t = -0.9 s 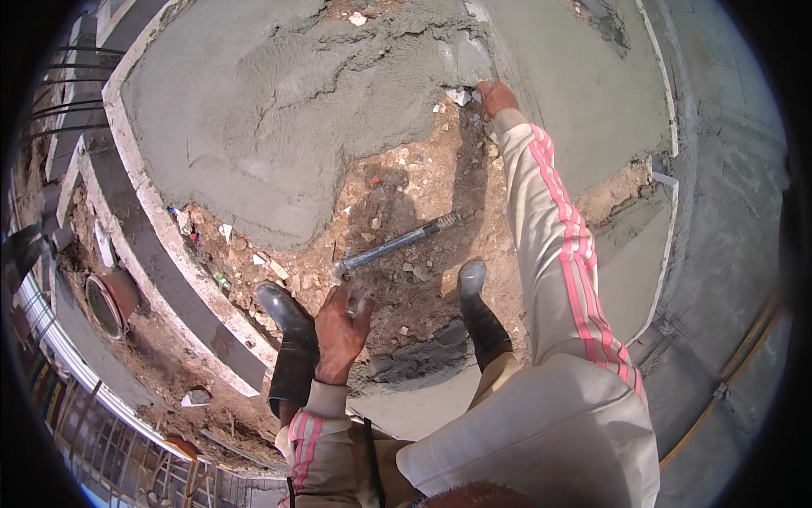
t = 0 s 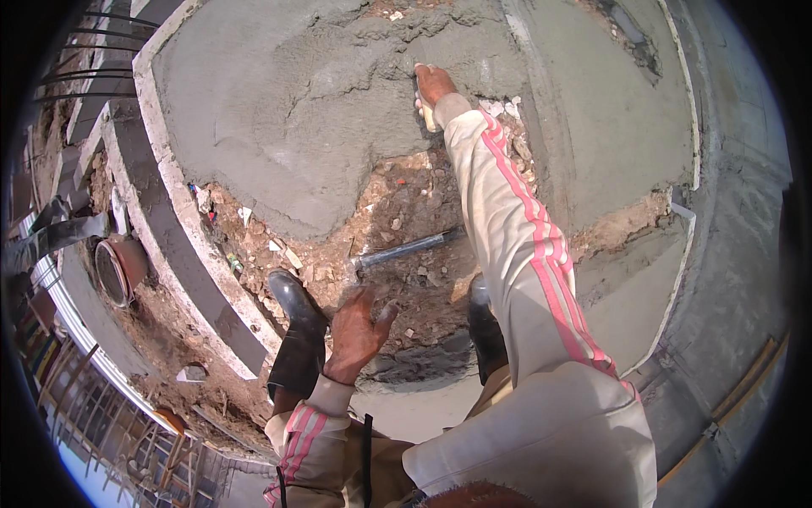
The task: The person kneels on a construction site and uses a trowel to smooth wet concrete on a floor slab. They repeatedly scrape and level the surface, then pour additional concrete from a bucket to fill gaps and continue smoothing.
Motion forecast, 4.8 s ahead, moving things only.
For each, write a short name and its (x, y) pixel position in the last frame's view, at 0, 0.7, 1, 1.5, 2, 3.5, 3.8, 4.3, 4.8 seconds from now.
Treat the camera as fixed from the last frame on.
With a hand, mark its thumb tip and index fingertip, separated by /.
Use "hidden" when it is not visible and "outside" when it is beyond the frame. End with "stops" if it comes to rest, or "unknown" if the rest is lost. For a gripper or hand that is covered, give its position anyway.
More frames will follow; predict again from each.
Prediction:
metal masonry trowel: (422, 86) (380, 68) (442, 21) (370, 117) (460, 95) (337, 109) (338, 205) (316, 105) (251, 162)
left hand: (390, 310)/(381, 291) (370, 306)/(360, 285) (366, 311)/(356, 290) (372, 313)/(361, 293) (381, 312)/(368, 293) (370, 318)/(357, 298) (363, 314)/(348, 295) (348, 316)/(337, 296) (341, 311)/(329, 294)
right hand: (416, 67)/(415, 80) (384, 76)/(394, 70) (453, 31)/(465, 32) (379, 119)/(392, 116) (462, 108)/(478, 108) (345, 114)/(360, 120) (345, 200)/(353, 185) (324, 114)/(340, 116) (274, 203)/(291, 180)

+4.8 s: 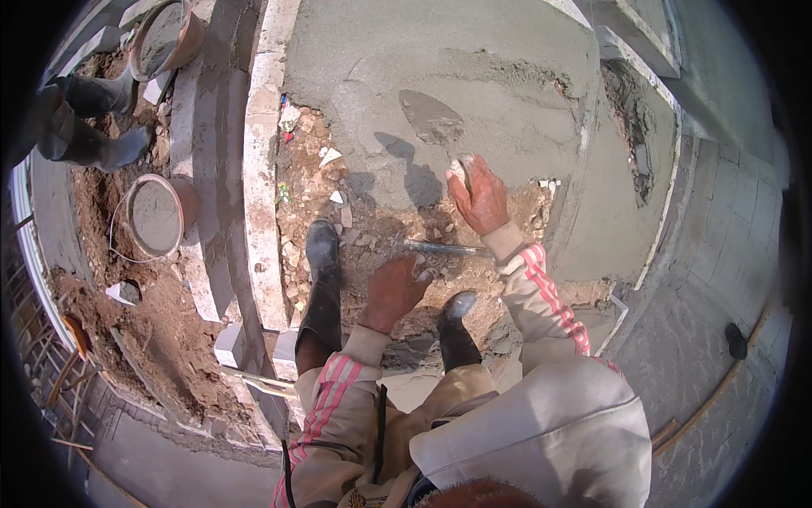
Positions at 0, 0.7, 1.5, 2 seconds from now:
metal masonry trowel: (439, 131) (427, 208) (495, 316) (498, 365)
pinkish bucket of concrete: (160, 215) (160, 215) (156, 217) (330, 264)
left hand: (429, 276)/(416, 259) (297, 262)/(295, 251) (138, 230)/(143, 235) (291, 289)/(289, 316)
right hand: (447, 173)/(459, 164) (441, 252)/(448, 231) (493, 344)/(501, 334) (490, 381)/(495, 370)

